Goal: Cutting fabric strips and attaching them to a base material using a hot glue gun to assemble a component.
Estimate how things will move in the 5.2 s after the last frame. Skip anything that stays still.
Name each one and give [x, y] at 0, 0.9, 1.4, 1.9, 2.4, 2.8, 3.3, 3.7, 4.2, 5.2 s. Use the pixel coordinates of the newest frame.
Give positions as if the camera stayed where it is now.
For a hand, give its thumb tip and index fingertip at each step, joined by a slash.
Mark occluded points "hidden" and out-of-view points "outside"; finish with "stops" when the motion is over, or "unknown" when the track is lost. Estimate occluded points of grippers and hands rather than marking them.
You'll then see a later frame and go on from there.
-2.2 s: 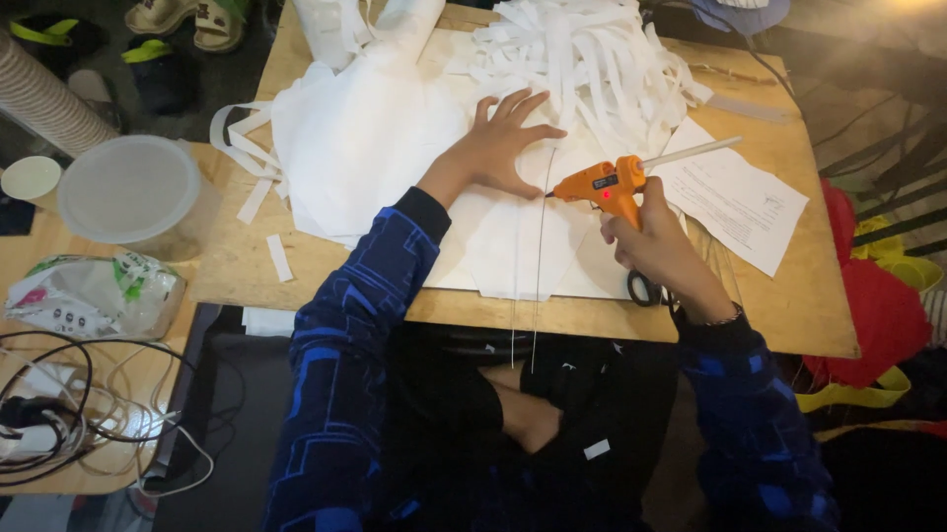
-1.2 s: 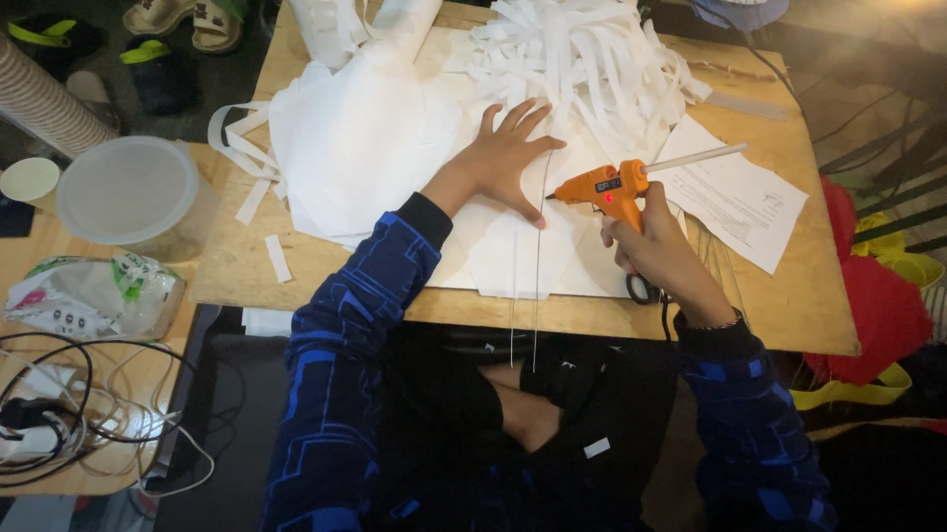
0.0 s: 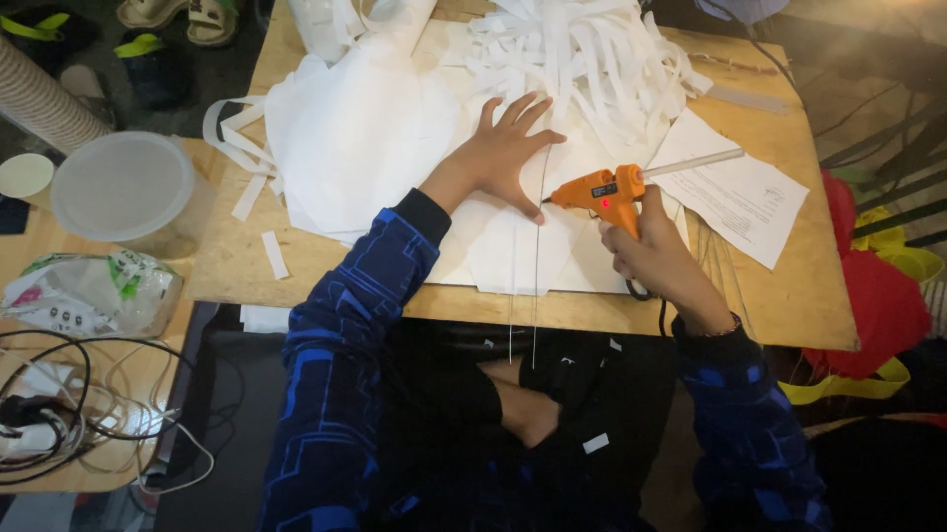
orange hot glue gun: [605, 192] [612, 200] [802, 194] [757, 197] [739, 191] [735, 197] [732, 204] stops
white fabric strip: hidden hidden hidden hidden hidden hidden hidden [573, 85] [601, 95] [583, 207]
left hand: [540, 230]/[562, 140] [543, 229]/[568, 143] [545, 200]/[570, 140] [547, 176]/[554, 115] [548, 176]/[554, 113] [531, 152]/[548, 112] [541, 159]/[559, 127] [537, 159]/[550, 135] [530, 158]/[546, 144] [532, 172]/[550, 142]
right hand: [603, 221]/[619, 210] [614, 239]/[622, 218] [796, 219]/[782, 209] [765, 205]/[752, 223] [735, 200]/[724, 232] [741, 209]/[766, 235] [583, 115]/[589, 132] [568, 104]/[574, 104] [596, 139]/[615, 102] [572, 229]/[593, 204]

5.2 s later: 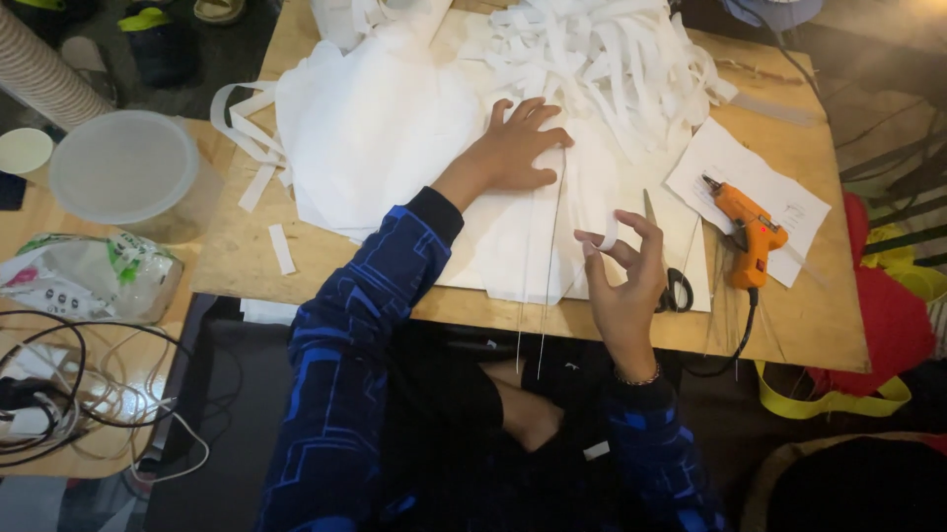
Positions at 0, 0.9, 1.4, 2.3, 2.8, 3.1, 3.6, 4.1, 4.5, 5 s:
white fabric strip: [604, 222] [609, 222] [609, 221] [607, 217] [584, 212] [564, 214] [557, 217] [556, 215] [557, 215] [556, 224]
left hand: [548, 177]/[568, 147] [560, 244]/[572, 149] [557, 245]/[573, 149] [557, 244]/[573, 149] [562, 172]/[566, 151] [566, 165]/[567, 152] [569, 172]/[568, 152] [565, 172]/[568, 153] [563, 179]/[565, 153] [563, 187]/[565, 151]
right hand: [591, 244]/[615, 219] [591, 250]/[625, 214] [587, 246]/[621, 216] [586, 243]/[620, 214] [586, 241]/[617, 214] [565, 250]/[588, 219] [555, 258]/[566, 227] [554, 259]/[563, 230] [556, 258]/[572, 228] [567, 269]/[575, 231]

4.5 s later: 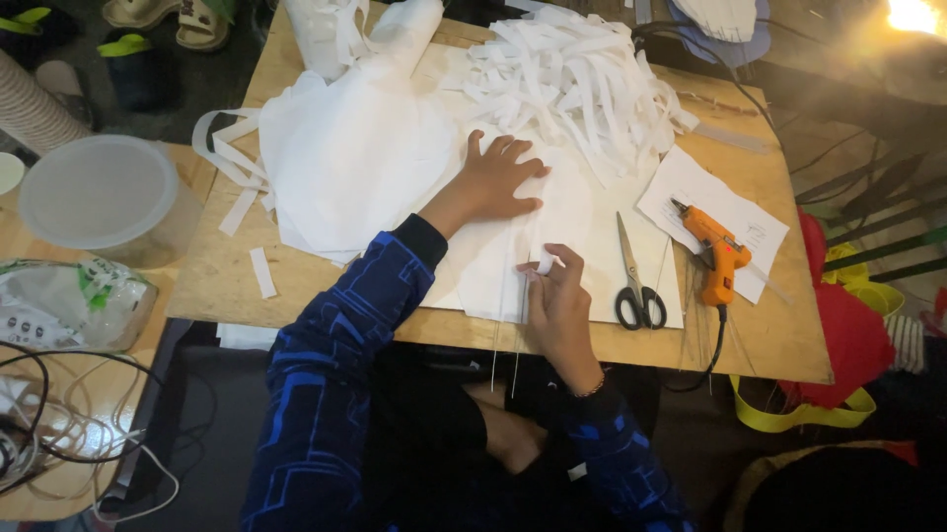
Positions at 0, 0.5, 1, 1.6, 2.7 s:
white fabric strip: [533, 236] [533, 245] [528, 248] [527, 251] [529, 267]
left hand: [538, 203]/[539, 178] [538, 210]/[540, 176] [540, 214]/[541, 175] [540, 217]/[540, 176] [533, 239]/[544, 172]
right hand: [533, 278]/[547, 248] [544, 289]/[550, 252] [536, 290]/[537, 267] [535, 302]/[539, 275] [560, 274]/[556, 245]

